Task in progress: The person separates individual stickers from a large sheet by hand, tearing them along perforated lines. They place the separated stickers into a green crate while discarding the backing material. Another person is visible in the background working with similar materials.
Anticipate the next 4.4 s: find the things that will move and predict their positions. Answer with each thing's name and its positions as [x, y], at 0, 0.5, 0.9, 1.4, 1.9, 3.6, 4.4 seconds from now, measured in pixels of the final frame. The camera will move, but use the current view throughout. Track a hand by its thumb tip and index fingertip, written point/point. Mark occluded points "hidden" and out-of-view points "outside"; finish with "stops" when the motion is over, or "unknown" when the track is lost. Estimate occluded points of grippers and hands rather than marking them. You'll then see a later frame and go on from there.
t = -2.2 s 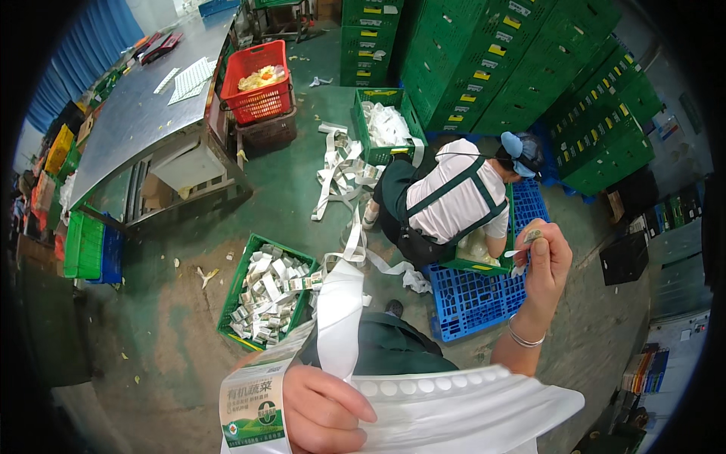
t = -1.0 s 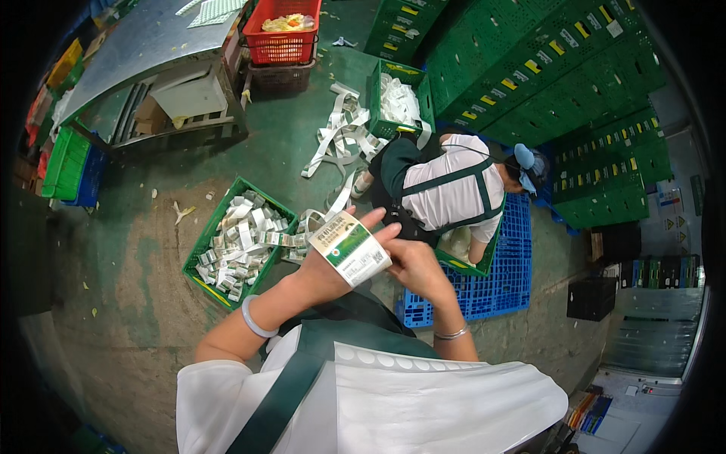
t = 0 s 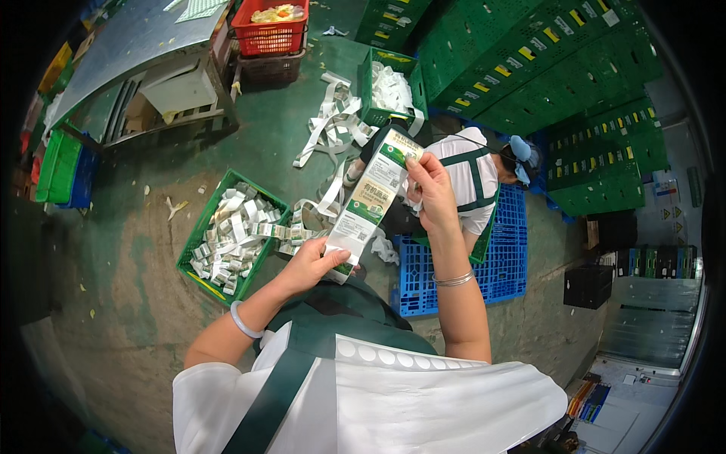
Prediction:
long strip of printed labels: [370, 199] [334, 227] [344, 224] [354, 219] [330, 215] [389, 269] [369, 280]
left hand: [346, 253]/[354, 249] [315, 215]/[340, 221] [334, 229]/[348, 226] [348, 245]/[359, 244] [342, 226]/[344, 210] [361, 300]/[358, 293] [273, 295]/[266, 289]
right hand: [410, 159]/[414, 167] [345, 249]/[349, 246] [370, 215]/[371, 213] [372, 194]/[371, 203] [347, 226]/[358, 219] [553, 209]/[545, 190] [387, 296]/[387, 299]

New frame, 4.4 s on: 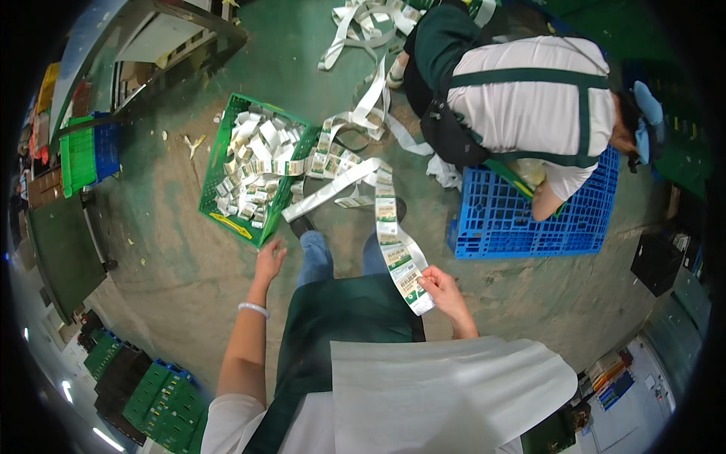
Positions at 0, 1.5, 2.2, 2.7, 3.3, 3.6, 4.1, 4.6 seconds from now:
long strip of printed labels: [397, 250] [336, 210] [343, 253] [343, 257] [275, 281] [277, 280] [269, 275] [244, 273]
left hand: [285, 251]/[279, 242] [336, 251]/[346, 244] [325, 312]/[326, 305] [343, 288]/[345, 280] [228, 390]/[222, 386] [240, 350]/[242, 353] [252, 327]/[262, 343] [221, 326]/[234, 331]
right hand: [418, 279]/[417, 281] [365, 264]/[364, 265] [339, 290]/[338, 289] [349, 276]/[349, 273] [435, 256]/[434, 245] [371, 290]/[373, 279] [327, 273]/[334, 264] [288, 273]/[288, 270]

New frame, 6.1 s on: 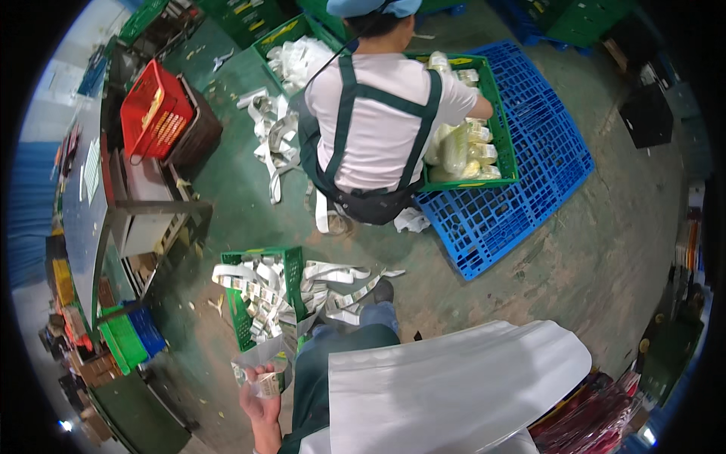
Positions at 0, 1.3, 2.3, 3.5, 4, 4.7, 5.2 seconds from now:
long strip of printed labels: [263, 369] [109, 421] [107, 297] [94, 380] [81, 330] [105, 306] [130, 304]
white sheet of round stickers: [451, 386] [171, 382] [202, 302] [131, 358] outside stops
left hand: [246, 381]/[252, 377] [108, 411]/[99, 403] [118, 287]/[118, 292] [107, 382]/[105, 377] [69, 318]/[69, 288] [99, 302]/[101, 270] [115, 297]/[121, 258]
right hand: [400, 326]/[402, 317] [115, 416]/[100, 403] [129, 276]/[114, 277] unknown

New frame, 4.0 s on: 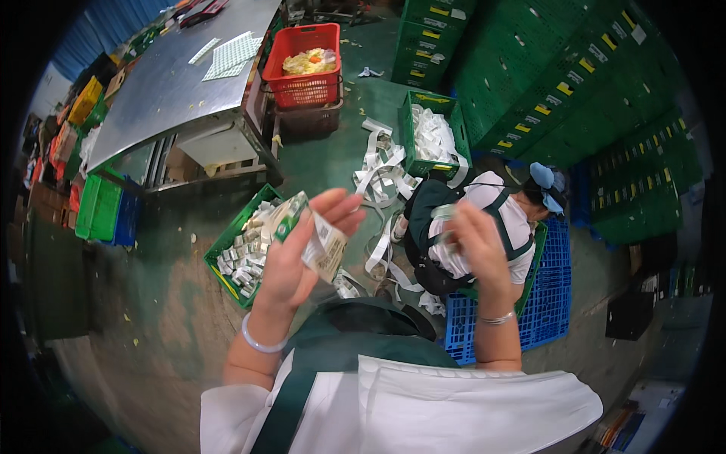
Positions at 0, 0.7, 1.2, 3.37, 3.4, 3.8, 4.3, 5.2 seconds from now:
long strip of printed labels: [312, 236] [310, 226] [352, 251] [395, 239] [395, 240] [389, 279] [407, 300] [258, 332]
left hand: [308, 212]/[340, 190] [332, 225]/[342, 199] [357, 237]/[367, 210] [392, 285]/[404, 279] [391, 284]/[403, 280] [424, 318]/[436, 304] [432, 313]/[434, 296] [282, 347]/[288, 337]
right hand: [453, 214]/[448, 230] [387, 222]/[400, 223] [399, 245]/[405, 235] [422, 199]/[423, 204] [418, 201]/[420, 205] [392, 267]/[400, 264] [383, 295]/[387, 290] [238, 315]/[251, 316]

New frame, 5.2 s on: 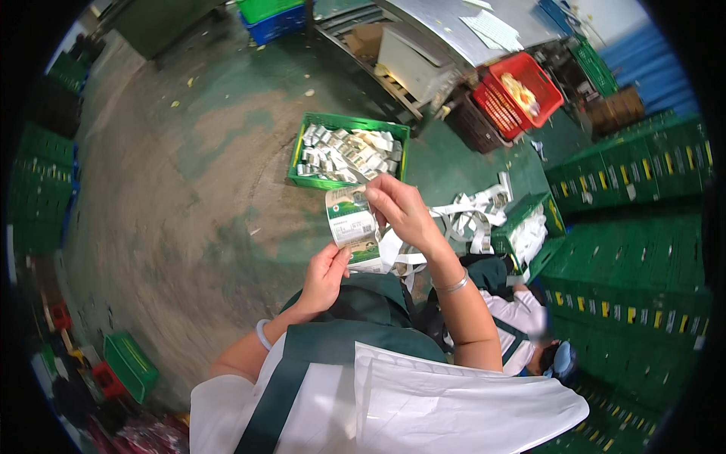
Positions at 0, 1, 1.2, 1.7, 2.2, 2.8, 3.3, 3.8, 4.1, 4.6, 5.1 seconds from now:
long strip of printed labels: [352, 218] [380, 231] [387, 258] [325, 266] [326, 260] [321, 374] [311, 286] [297, 294] [302, 286] [306, 283] [362, 432]
white sheet of round stickers: [463, 404] [463, 404] [463, 404] [463, 404] [463, 404] [492, 281] [424, 246] [408, 262] [404, 268] [399, 276] [506, 369]
left hand: [348, 250]/[357, 248] [394, 258]/[397, 245] [376, 253]/[387, 239] [282, 261]/[277, 238] [272, 289]/[269, 226] [414, 341]/[426, 329] [348, 245]/[343, 248] [342, 257]/[337, 260] [350, 250]/[346, 258] [360, 252]/[355, 260] [441, 435]/[460, 382]
right hand: [370, 190]/[370, 202] [383, 193]/[385, 201] [384, 215]/[384, 221] [370, 259]/[361, 245] [396, 235]/[404, 232] [571, 250]/[583, 234] [496, 216]/[500, 185] [494, 202]/[491, 192] [477, 234]/[467, 227] [466, 243]/[471, 240] [520, 177]/[518, 186]

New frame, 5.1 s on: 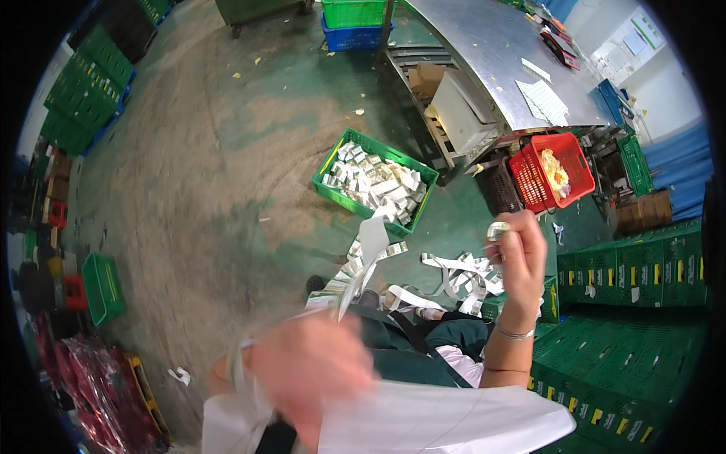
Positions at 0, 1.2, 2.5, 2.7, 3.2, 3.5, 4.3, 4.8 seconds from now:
long strip of printed labels: [252, 380] [360, 278] [339, 253] [332, 248] [350, 257] [347, 254] [350, 260] [328, 255]
white sheet of round stickers: [437, 418] [412, 425] stops
left hand: [321, 425]/[362, 384] [398, 298]/[407, 272] [344, 264]/[354, 258] [339, 260]/[347, 254] [356, 266]/[366, 259] [360, 264]/[357, 248] [366, 272]/[363, 254] [342, 290]/[359, 257]
right hand: [501, 228]/[498, 238] [380, 271]/[383, 249] [366, 268]/[371, 258] [362, 265]/[370, 253] [373, 234]/[375, 234] [359, 255]/[369, 239] [364, 257]/[364, 243] [346, 298]/[337, 290]

